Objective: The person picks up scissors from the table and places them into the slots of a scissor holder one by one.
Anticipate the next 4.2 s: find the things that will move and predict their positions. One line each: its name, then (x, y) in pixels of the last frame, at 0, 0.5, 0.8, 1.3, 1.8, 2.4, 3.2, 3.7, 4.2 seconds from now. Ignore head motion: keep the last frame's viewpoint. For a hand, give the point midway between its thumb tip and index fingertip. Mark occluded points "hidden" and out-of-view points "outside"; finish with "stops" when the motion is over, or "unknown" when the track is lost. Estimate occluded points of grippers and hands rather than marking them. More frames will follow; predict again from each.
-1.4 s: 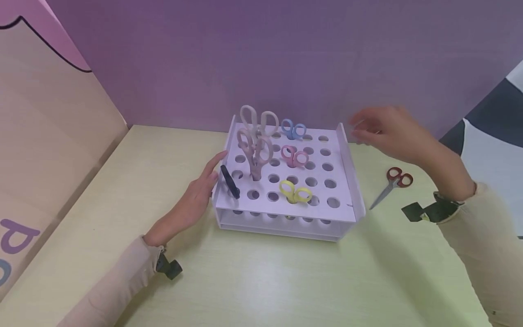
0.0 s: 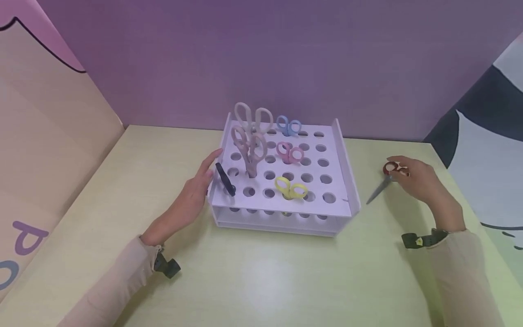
red-handled scissors: (387, 179) (389, 182) (392, 191) (394, 198) (393, 198) (392, 190) (400, 168) (404, 158) (410, 150)
right hand: (394, 165) (404, 175) (405, 184) (405, 182) (395, 186) (393, 173) (404, 150) (413, 138) (424, 130)

